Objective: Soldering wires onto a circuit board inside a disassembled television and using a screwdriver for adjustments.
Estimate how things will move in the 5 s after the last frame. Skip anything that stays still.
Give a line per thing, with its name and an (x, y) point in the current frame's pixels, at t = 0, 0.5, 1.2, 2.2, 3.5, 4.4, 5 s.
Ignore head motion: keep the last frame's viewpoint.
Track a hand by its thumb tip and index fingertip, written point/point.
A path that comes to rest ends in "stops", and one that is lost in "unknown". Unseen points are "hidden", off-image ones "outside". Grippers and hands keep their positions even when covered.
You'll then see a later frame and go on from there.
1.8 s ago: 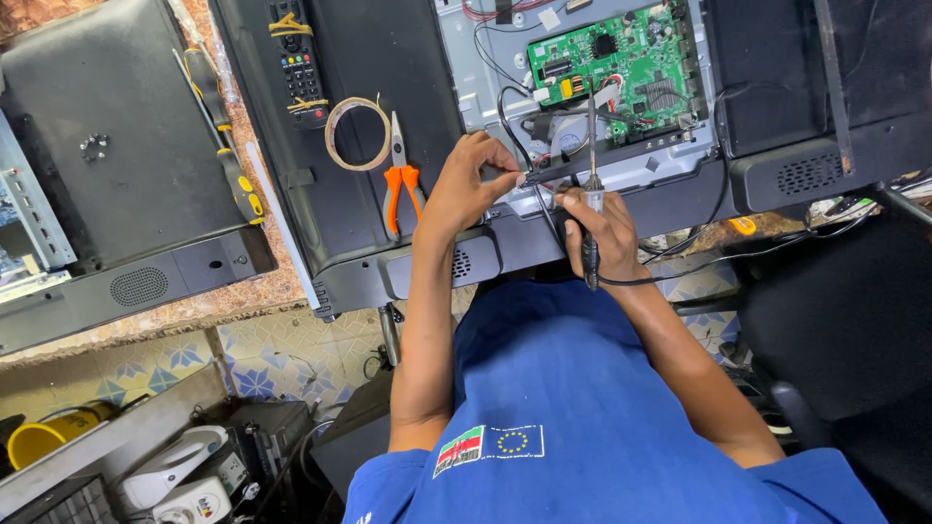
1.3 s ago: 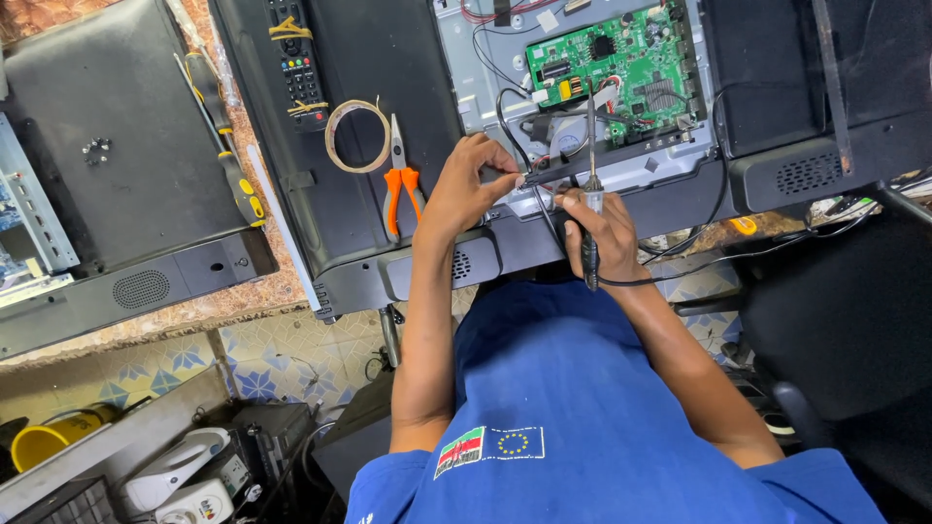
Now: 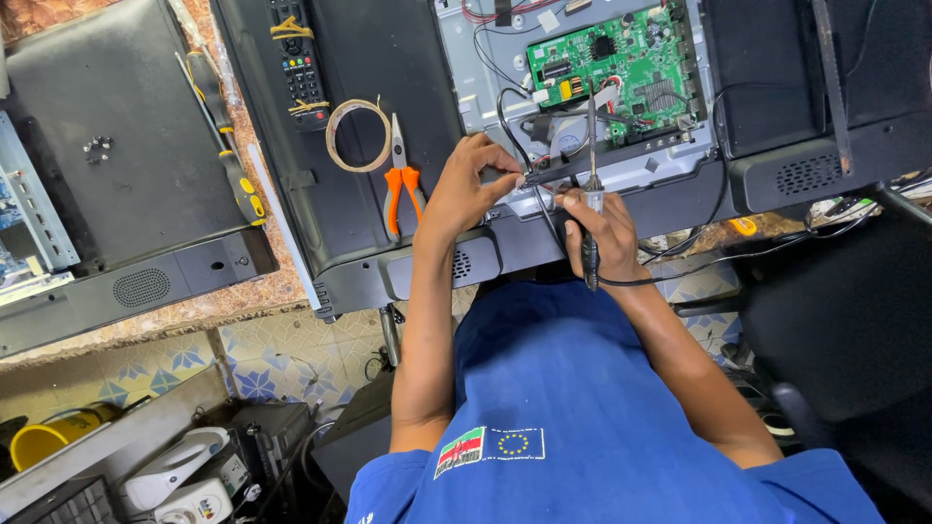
soldering iron with black handle: (594, 191) (593, 191) (593, 190) (596, 190) (569, 190) (587, 171) (637, 182)
right hand: (569, 218)/(562, 192) (569, 220)/(562, 192) (567, 220)/(560, 193) (568, 221)/(564, 194) (553, 222)/(543, 194) (559, 198)/(555, 173) (586, 221)/(608, 182)

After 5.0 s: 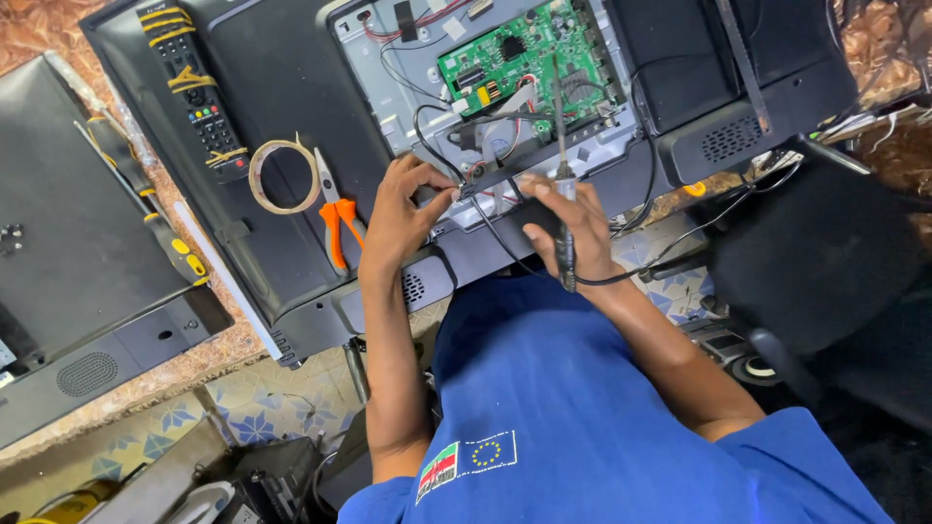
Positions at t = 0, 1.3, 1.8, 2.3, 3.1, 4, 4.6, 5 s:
long screwdriver with black and yellow handle: (151, 218) (151, 218) (151, 218) (151, 218) (163, 197) (678, 57) (726, 114) (730, 111)
left hand: (462, 192)/(455, 191) (481, 186)/(471, 185) (475, 183)/(471, 187) (457, 198)/(455, 195) (392, 201)/(383, 193) (451, 198)/(452, 204) stops

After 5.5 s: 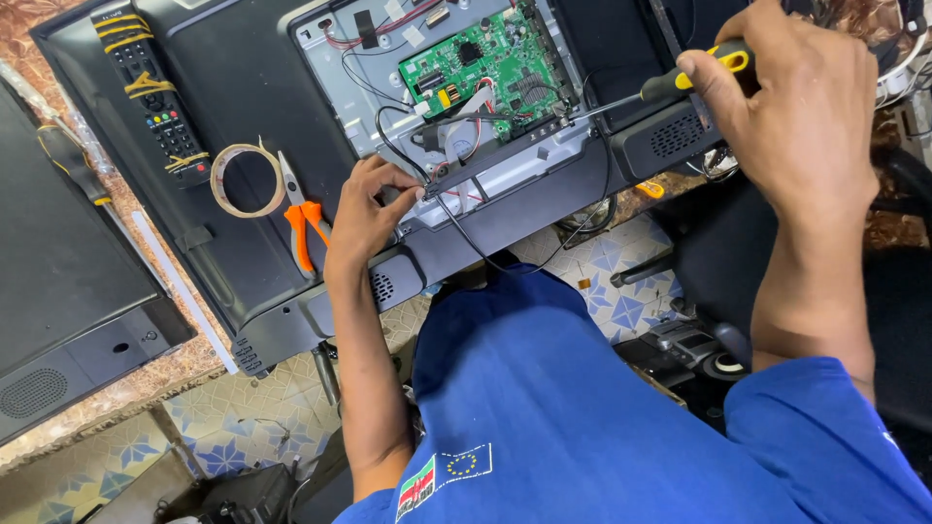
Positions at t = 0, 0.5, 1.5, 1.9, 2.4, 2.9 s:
right hand: (682, 60)/(733, 43) (698, 43)/(735, 38) (731, 48)/(717, 31) (732, 58)/(709, 35) (731, 69)/(706, 57) (756, 83)/(713, 63)

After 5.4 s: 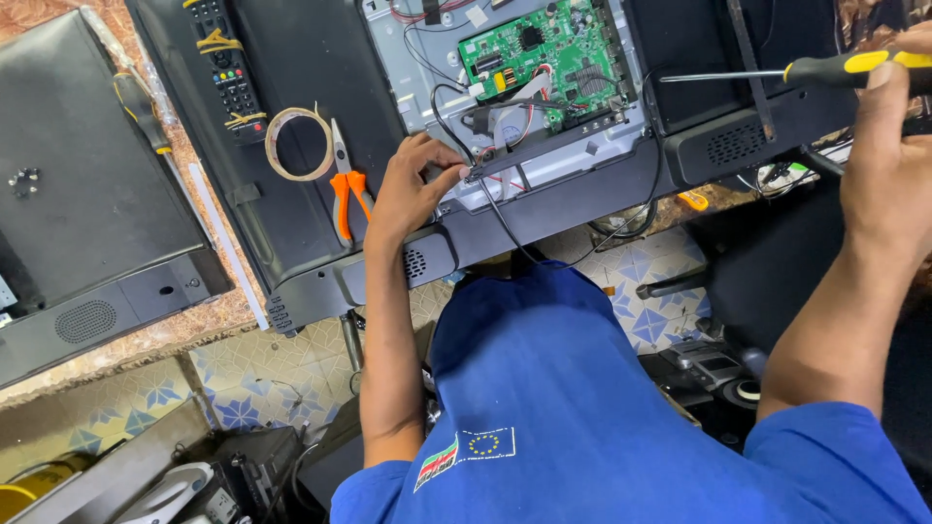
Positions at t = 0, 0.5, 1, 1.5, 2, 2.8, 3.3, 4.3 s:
soldering iron with black handle: hidden hidden hidden outside outside outside (904, 237) (909, 246)
long screwdriver with black and yellow handle: hidden (732, 46) (713, 64) stops
left hand: (469, 166)/(464, 171) (469, 149)/(463, 160) (447, 136)/(447, 145) (439, 126)/(436, 140) (611, 195)/(585, 225) outside (915, 263)/(903, 275) (909, 275)/(882, 288)

